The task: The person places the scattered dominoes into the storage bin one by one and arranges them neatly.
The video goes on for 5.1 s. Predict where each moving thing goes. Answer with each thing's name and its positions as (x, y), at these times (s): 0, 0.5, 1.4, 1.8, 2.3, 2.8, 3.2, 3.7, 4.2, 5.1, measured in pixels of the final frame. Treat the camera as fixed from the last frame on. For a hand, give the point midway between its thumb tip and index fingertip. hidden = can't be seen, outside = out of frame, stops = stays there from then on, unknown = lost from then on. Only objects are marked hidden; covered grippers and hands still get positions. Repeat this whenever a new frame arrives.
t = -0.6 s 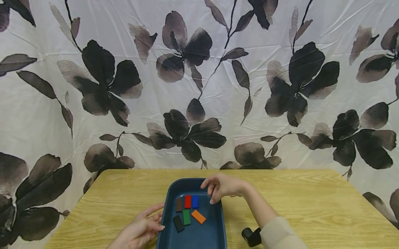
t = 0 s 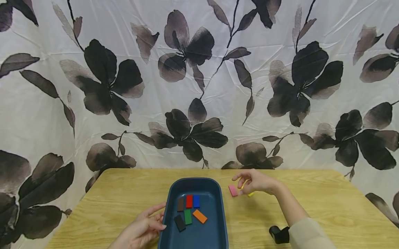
yellow domino: (248, 192) (248, 192) (248, 192) (246, 191) (247, 192) (247, 191) (243, 185) (236, 182) (230, 184) (208, 194)
right hand: (230, 187) (241, 187) (243, 190) (240, 193) (239, 193) (240, 192) (236, 186) (230, 184) (223, 186) (202, 195)

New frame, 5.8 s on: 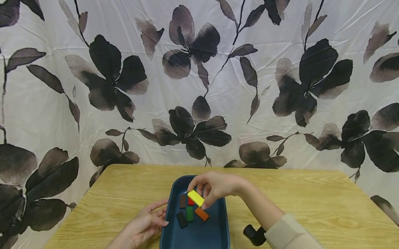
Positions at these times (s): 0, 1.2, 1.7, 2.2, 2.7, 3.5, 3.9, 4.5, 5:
yellow domino: (196, 199) (180, 210) (180, 224) (179, 231) (180, 234) stops
right hand: (190, 199) (175, 210) (175, 224) (174, 228) (175, 229) (189, 196) (210, 184) (230, 185) (232, 188)

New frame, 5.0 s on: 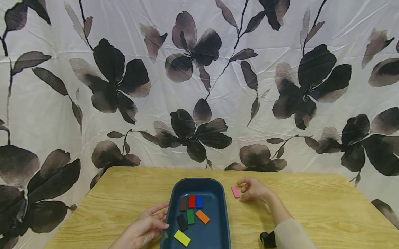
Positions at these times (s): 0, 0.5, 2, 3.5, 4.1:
pink domino: (236, 192) (236, 191) (231, 181) (200, 215) (197, 230)
right hand: (233, 191) (230, 192) (226, 183) (194, 215) (192, 229)

